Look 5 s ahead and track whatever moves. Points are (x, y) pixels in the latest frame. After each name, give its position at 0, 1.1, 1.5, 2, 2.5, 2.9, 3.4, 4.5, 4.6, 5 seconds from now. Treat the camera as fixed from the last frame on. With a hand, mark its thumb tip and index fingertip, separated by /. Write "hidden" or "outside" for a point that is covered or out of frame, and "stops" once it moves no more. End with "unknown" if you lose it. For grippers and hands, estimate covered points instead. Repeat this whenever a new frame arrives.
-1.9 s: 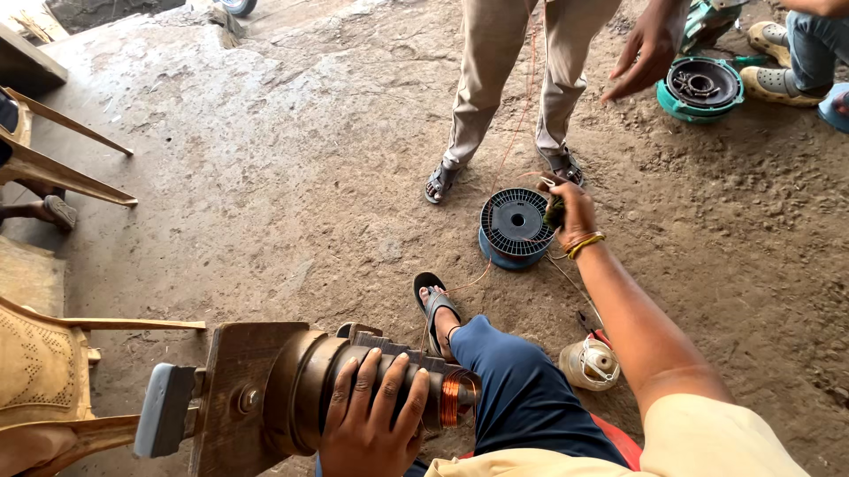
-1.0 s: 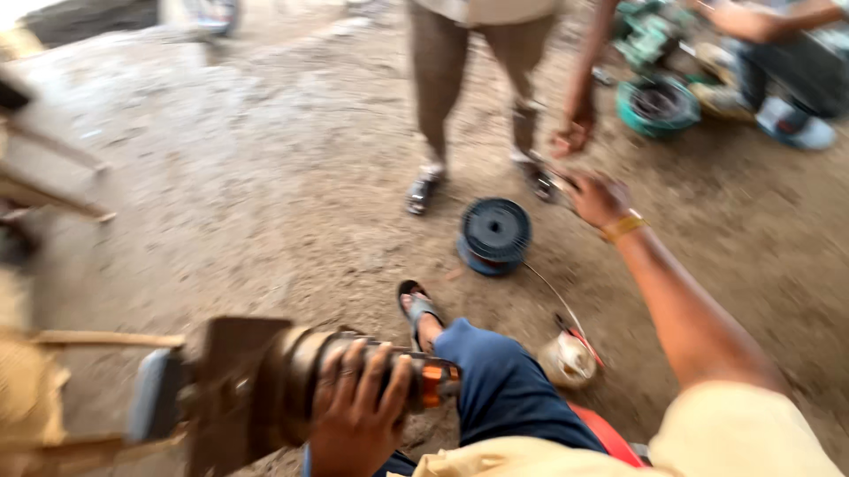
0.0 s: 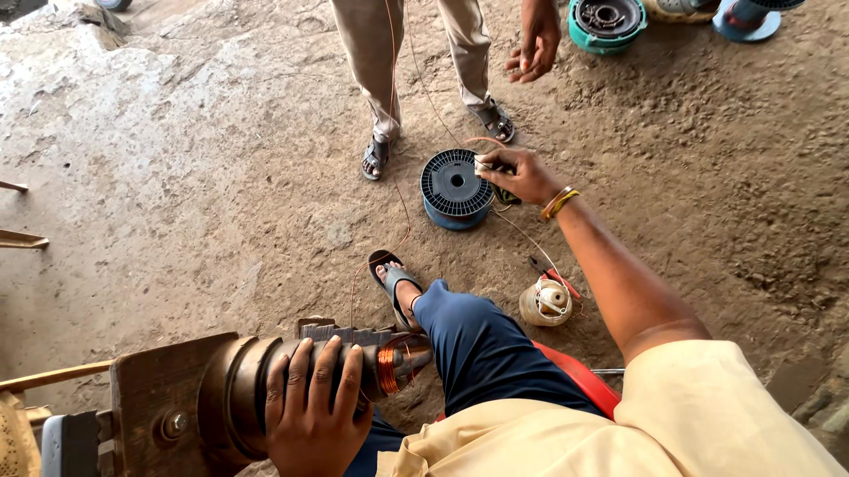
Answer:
green cloth wire-guide pad: (501, 186) (498, 186) (499, 189) (510, 199) (520, 195) (536, 185) (535, 206) (539, 197) (540, 195) (539, 188)
right hand: (483, 178)/(480, 166) (499, 156)/(489, 144) (485, 166)/(484, 164) (502, 176)/(493, 176) (510, 178)/(510, 170) (528, 163)/(525, 157) (524, 193)/(520, 174) (535, 180)/(531, 170) (536, 179)/(529, 169) (532, 170)/(527, 164)

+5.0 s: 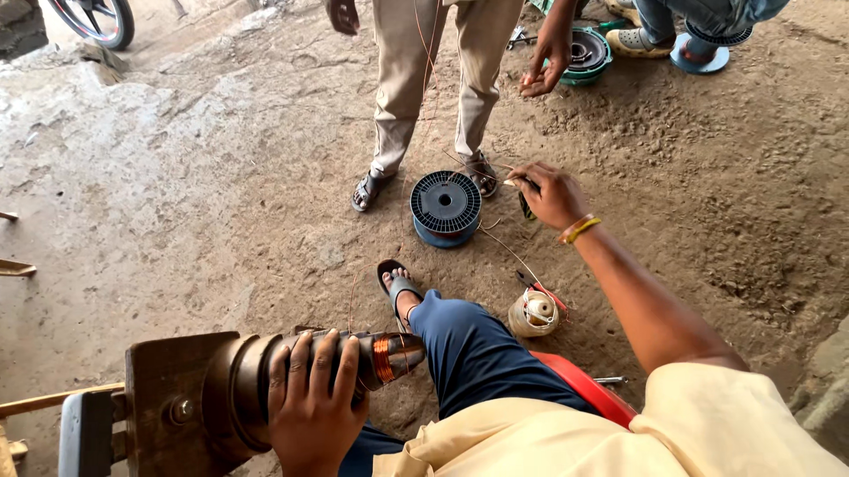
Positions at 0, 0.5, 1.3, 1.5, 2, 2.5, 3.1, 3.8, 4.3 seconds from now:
stepped metal coil-winding former with base plate: (236, 395) (233, 393) (242, 365) (243, 373) (234, 396) (235, 398) (236, 392) (242, 388) (230, 380)
green cloth wire-guide pad: (525, 200) (577, 47) (523, 121) (513, 135) (528, 96) (558, 60) (540, 244) (487, 300) (456, 316)
left hand: (353, 374)/(349, 338) (353, 372)/(348, 336) (356, 364)/(354, 319) (358, 373)/(353, 324) (350, 370)/(346, 336) (350, 373)/(346, 336) (349, 370)/(346, 331) (355, 366)/(348, 327) (350, 355)/(340, 319)
right hand: (518, 184)/(514, 179) (558, 35)/(560, 46) (496, 96)/(497, 80) (501, 121)/(497, 106) (523, 81)/(520, 73) (553, 48)/(555, 41) (541, 210)/(531, 225) (485, 267)/(474, 279) (472, 304)/(456, 290)

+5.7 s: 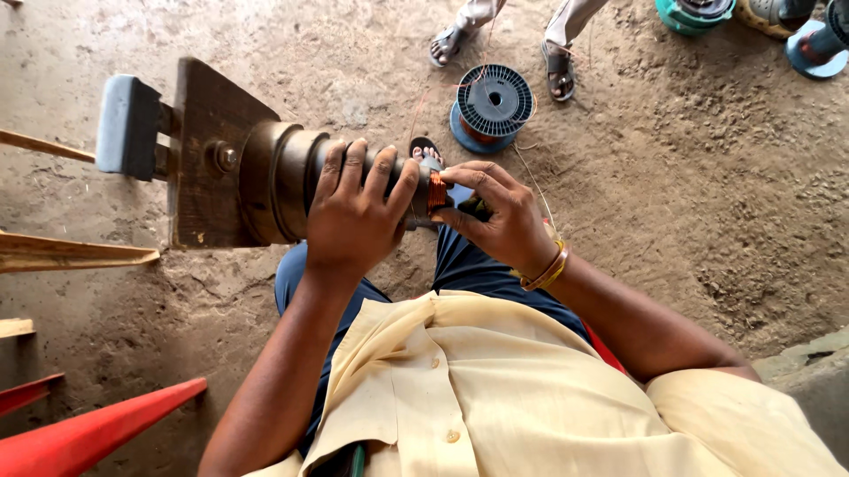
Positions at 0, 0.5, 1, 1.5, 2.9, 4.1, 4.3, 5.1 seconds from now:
stepped metal coil-winding former with base plate: (272, 179) (268, 174) (266, 175) (267, 178) (245, 168) stops
green cloth wire-guide pad: (478, 208) (496, 210) (497, 192) (415, 140) (412, 267) (415, 262) (395, 215) hidden
left hand: (400, 204)/(410, 161) (395, 197)/(409, 154) (395, 201)/(409, 157) (400, 202)/(407, 162) (384, 173)/(375, 118) (373, 167)/(364, 114) (374, 169)/(364, 114) (364, 170)/(359, 119)
right hand: (440, 220)/(446, 177) (534, 169)/(492, 181) (513, 188)/(502, 171) (432, 139)/(417, 121) (444, 260)/(440, 251) (428, 271)/(419, 265) (433, 214)/(404, 201) (437, 194)/(431, 189)

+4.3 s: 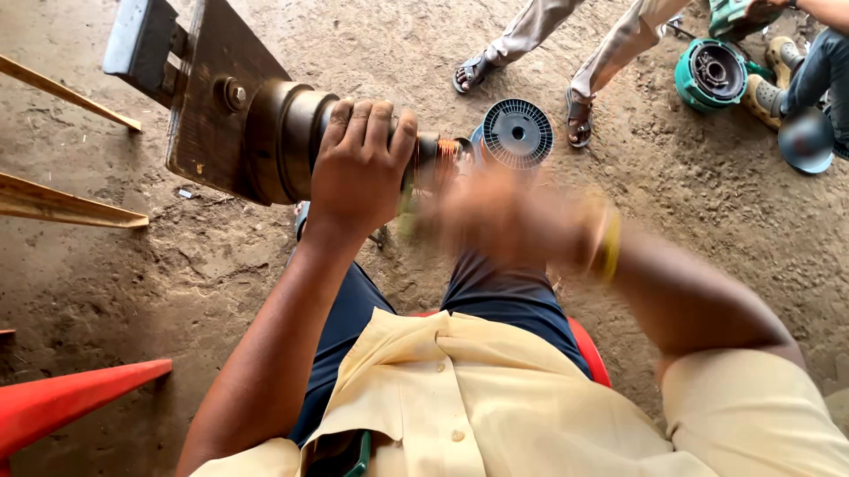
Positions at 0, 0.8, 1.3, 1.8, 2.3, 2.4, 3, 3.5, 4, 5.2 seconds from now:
green cloth wire-guide pad: (414, 219) hidden hidden (455, 136) (446, 120) (442, 140) (421, 244) (427, 233) (437, 239) (397, 260)
left hand: (401, 171)/(405, 117) (392, 170)/(399, 121) (393, 176)/(400, 122) (398, 172)/(404, 125) (397, 172)/(403, 125) (395, 170)/(399, 121) (399, 161)/(402, 107) (385, 146)/(391, 101) (386, 145)/(388, 99) (389, 140)/(393, 97)
right hand: (450, 224)/(425, 207) (450, 210)/(445, 204) (450, 187)/(450, 177) (471, 157)/(469, 148) (465, 138)/(453, 133) (447, 202)/(440, 204) (432, 249)/(423, 245) (434, 242)/(430, 234) (426, 239)/(425, 234) (423, 256)/(418, 261)

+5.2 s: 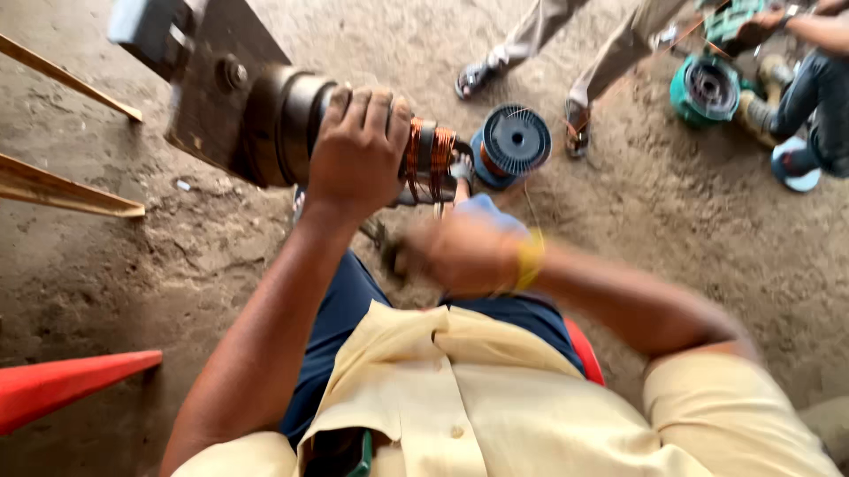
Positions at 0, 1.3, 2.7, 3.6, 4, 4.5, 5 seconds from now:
stepped metal coil-winding former with base plate: (279, 122) (283, 135) (266, 110) (263, 125) (266, 124) (267, 125) (264, 117)
green cloth wire-guide pad: (395, 260) (450, 90) (384, 276) (435, 225) (439, 110) (442, 79) (424, 92)
left hand: (392, 139)/(399, 97) (397, 171)/(411, 114) (388, 151)/(384, 91) (382, 155)/(385, 105) (393, 171)/(390, 108) (396, 171)/(391, 106) (387, 151)/(388, 102)
right hand: (421, 257)/(416, 262) (469, 114)/(468, 107) (430, 254)/(418, 251) (436, 230)/(430, 223) (458, 121)/(443, 116) (460, 113)/(454, 108) (447, 121)/(444, 117)

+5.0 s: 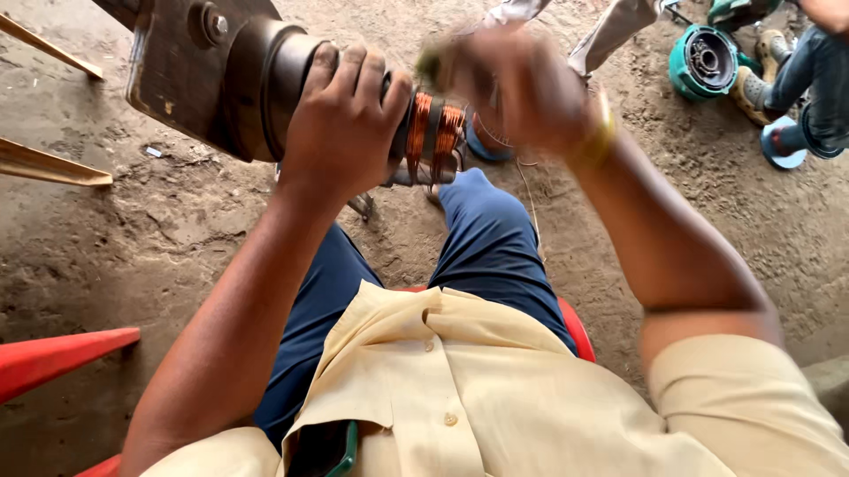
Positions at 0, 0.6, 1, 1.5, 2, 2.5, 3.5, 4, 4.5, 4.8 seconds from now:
stepped metal coil-winding former with base plate: (259, 85) (267, 83) (258, 90) (288, 108) (288, 100) (277, 90) (297, 88) (295, 76) (293, 85) (285, 80)
green cloth wire-guide pad: (432, 65) (457, 36) (388, 194) (434, 105) (416, 134) (401, 157) (401, 194) (454, 76) (405, 136) hidden
left hand: (391, 128)/(394, 74) (400, 139)/(401, 74) (380, 109)/(383, 68) (387, 180)/(419, 102) (378, 131)/(384, 69) (380, 127)/(381, 62) (396, 122)/(404, 62) (391, 153)/(403, 78) (382, 137)/(396, 74) (383, 150)/(389, 69)
right hand: (456, 98)/(453, 94) (468, 79)/(470, 75) (424, 212)/(417, 200) (437, 121)/(422, 121) (448, 118)/(441, 108) (432, 180)/(425, 171) (399, 208)/(398, 207) (455, 91)/(446, 81) (455, 153)/(449, 136) (414, 186)/(408, 181)

